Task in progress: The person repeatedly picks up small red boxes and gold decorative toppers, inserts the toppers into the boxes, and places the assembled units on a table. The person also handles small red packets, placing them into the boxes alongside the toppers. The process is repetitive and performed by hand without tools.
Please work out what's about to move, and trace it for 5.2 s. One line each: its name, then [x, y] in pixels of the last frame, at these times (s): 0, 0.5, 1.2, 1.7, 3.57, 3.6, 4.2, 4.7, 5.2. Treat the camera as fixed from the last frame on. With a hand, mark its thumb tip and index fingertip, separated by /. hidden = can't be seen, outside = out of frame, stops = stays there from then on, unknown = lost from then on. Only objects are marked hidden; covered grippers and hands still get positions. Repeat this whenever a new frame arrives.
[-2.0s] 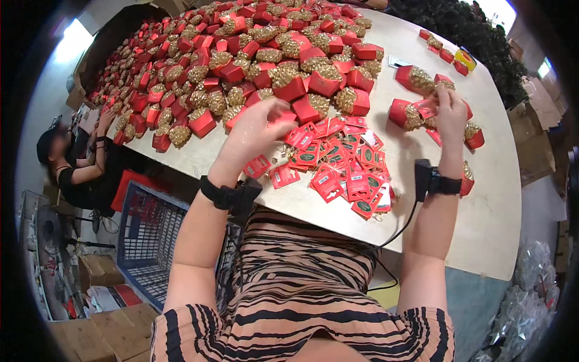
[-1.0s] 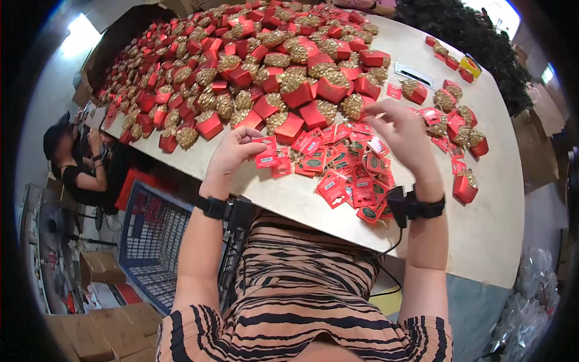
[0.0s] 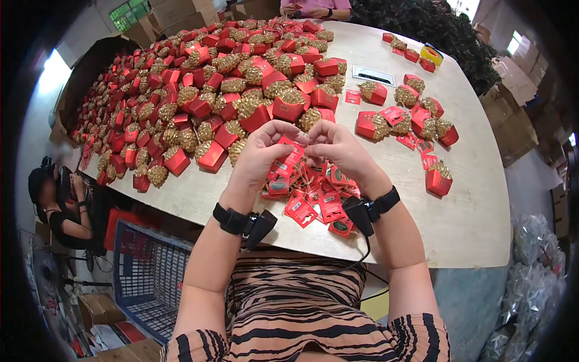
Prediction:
red and gold fries ornament: [317, 118] [317, 118] [317, 118] hidden [296, 97] [297, 97] [301, 100] [306, 98] [309, 99]
red hang tag with gold cap: [290, 152] [297, 156] [317, 139] [331, 139] hidden hidden [325, 142] stops
left hand: [292, 148]/[295, 130] [300, 152]/[303, 130] [320, 160]/[319, 148] [328, 123]/[327, 125] [286, 86]/[299, 85] [287, 87]/[300, 86] [288, 91]/[301, 89] [293, 91]/[305, 88] [292, 92]/[311, 91]
right hand: [308, 147]/[310, 142] [321, 127]/[315, 117] [347, 106]/[357, 100] [333, 126]/[326, 94] [330, 115]/[331, 120] [330, 115]/[330, 120] [338, 109]/[335, 123] [342, 111]/[333, 125] [344, 110]/[330, 121]

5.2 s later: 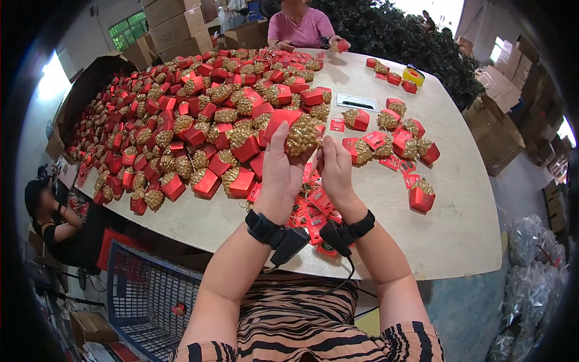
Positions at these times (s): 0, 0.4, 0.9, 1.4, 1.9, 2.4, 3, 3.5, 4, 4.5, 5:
red and gold fries ornament: [294, 130] [295, 133] [292, 137] [303, 126] [390, 125] [394, 129] [394, 129] [394, 129] [394, 129] [394, 129] hidden
red hang tag with gold cap: [309, 169] [311, 167] [309, 168] [316, 165] [375, 137] hidden hidden hidden hidden hidden hidden
red hang tag with gold cap: hidden hidden hidden hidden hidden [303, 163] [301, 161] [267, 151] [305, 160] [307, 164] [388, 130]
left hand: [279, 124]/[297, 122] [280, 127]/[296, 124] [285, 131]/[297, 130] [293, 125]/[299, 121] [286, 168]/[289, 159] [287, 157]/[286, 155] [298, 151]/[294, 151] [268, 132]/[265, 134] [299, 157]/[301, 144] [313, 139]/[310, 126] [322, 138]/[323, 127]
right hand: [327, 139]/[315, 149] [326, 140]/[313, 151] [326, 139]/[307, 144] [333, 129]/[325, 149] [387, 131]/[395, 127] [365, 130]/[366, 123] [312, 165]/[304, 135] [299, 182]/[294, 166] [301, 170]/[297, 144] [313, 150]/[307, 140] [401, 117]/[397, 117]

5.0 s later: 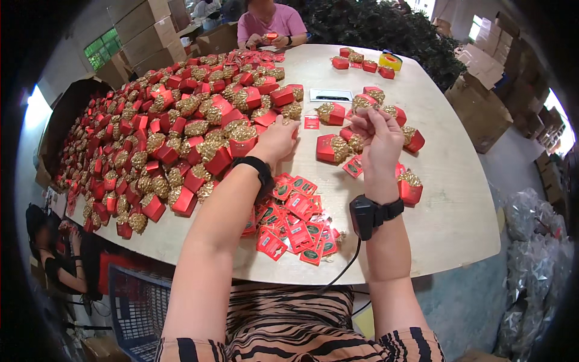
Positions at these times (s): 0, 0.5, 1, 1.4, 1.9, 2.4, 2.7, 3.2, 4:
red and gold fries ornament: [284, 130] [285, 129] [287, 127] [285, 134] [271, 151] [264, 156] [261, 159] [314, 129] [377, 122]
red hang tag with gold cap: [362, 124] [377, 125] [383, 118] [346, 129] [303, 143] [290, 159] [289, 159] hidden hidden
left hand: [296, 138]/[296, 127] [288, 145]/[289, 139] [282, 135]/[279, 115] [264, 123]/[277, 118] [252, 132]/[264, 128] [252, 135]/[258, 131] [253, 138]/[257, 134] [268, 156]/[259, 140] [279, 161]/[269, 159]
right hand: [375, 108]/[371, 108] [399, 103]/[384, 100] [405, 102]/[386, 100] [316, 126]/[314, 132] [304, 136]/[303, 144] [295, 137]/[295, 150] [291, 140]/[292, 153] [337, 117]/[337, 127] [282, 163]/[267, 153]

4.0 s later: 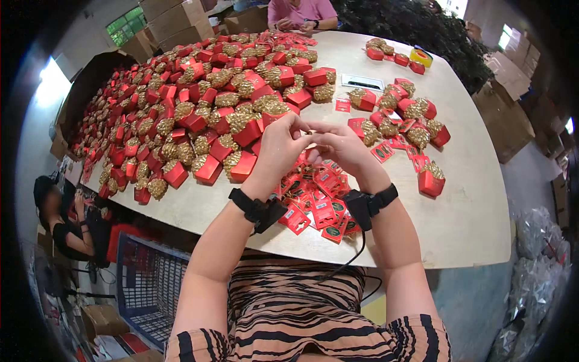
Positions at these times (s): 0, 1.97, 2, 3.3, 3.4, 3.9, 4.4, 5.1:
red and gold fries ornament: [244, 129] [277, 124] [277, 124] [282, 123] [285, 120] [365, 104] [353, 99] [353, 99]
left hand: [312, 136]/[302, 133] [274, 125]/[277, 119] [274, 125]/[278, 119] [291, 134]/[271, 111] [292, 130]/[271, 107] [303, 168]/[303, 157] [306, 169]/[308, 165] [310, 159]/[311, 153]
right hand: [316, 138]/[301, 127] [312, 127]/[312, 137] [312, 127]/[312, 137] [317, 122]/[317, 144] [317, 119]/[310, 139] [385, 101]/[394, 97] [335, 141]/[332, 137] [318, 149]/[320, 149]

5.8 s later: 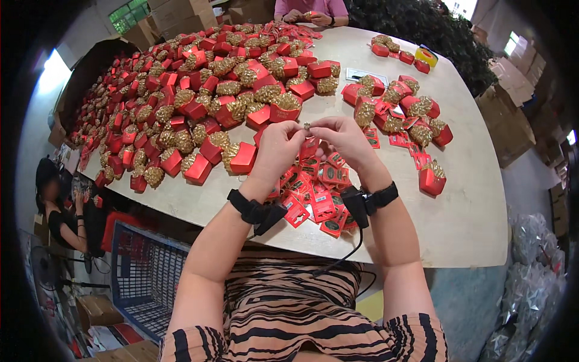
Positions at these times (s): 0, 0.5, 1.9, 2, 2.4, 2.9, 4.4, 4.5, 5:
red and gold fries ornament: [285, 108] [287, 106] [288, 121] [291, 122] [291, 121] [299, 139] [291, 138] [294, 139] [307, 134]
red hang tag with gold cap: [309, 148] [333, 119] hidden hidden hidden [330, 154] [320, 151] [321, 151] [335, 142]
left hand: [304, 132]/[303, 135] [291, 113]/[273, 91] [279, 117]/[288, 114] [280, 119]/[288, 115] [280, 119]/[287, 116] [293, 132]/[296, 124] [296, 138]/[292, 118] [300, 138]/[292, 118] [300, 122]/[291, 112]
right hand: [314, 130]/[311, 132] [354, 101]/[351, 103] [312, 127]/[312, 121] [314, 125]/[312, 121] [311, 128]/[308, 125] [328, 111]/[327, 125] [319, 115]/[318, 131] [321, 115]/[318, 129] [332, 108]/[335, 136]

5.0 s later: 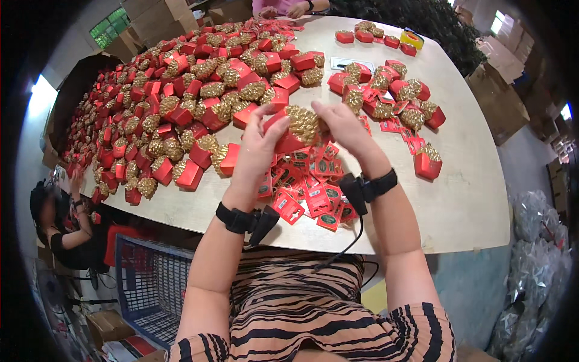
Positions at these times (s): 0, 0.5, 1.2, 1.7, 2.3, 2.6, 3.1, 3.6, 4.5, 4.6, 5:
red and gold fries ornament: [293, 129] [366, 77] [363, 82] stops
red hang tag with gold cap: [323, 134] [392, 89] [385, 88] stops
red hang tag with gold cap: hidden [330, 167] [338, 163] [313, 129] [289, 133] [282, 126] [306, 109] [311, 112] [295, 143] stops
left hand: [284, 118]/[275, 108] [323, 181]/[324, 161] [334, 173]/[336, 157] [301, 127]/[302, 130] [275, 131]/[276, 133] [269, 123]/[269, 124] [238, 147]/[227, 133] [263, 148]/[253, 118] [233, 127]/[259, 124] stops
right hand: [316, 100]/[323, 127] [385, 82]/[393, 78] [352, 97]/[353, 97] [314, 125]/[309, 118] [310, 126]/[307, 117] [304, 131]/[296, 120] [320, 104]/[309, 95] [313, 106]/[313, 88] [296, 120]/[300, 129] stops

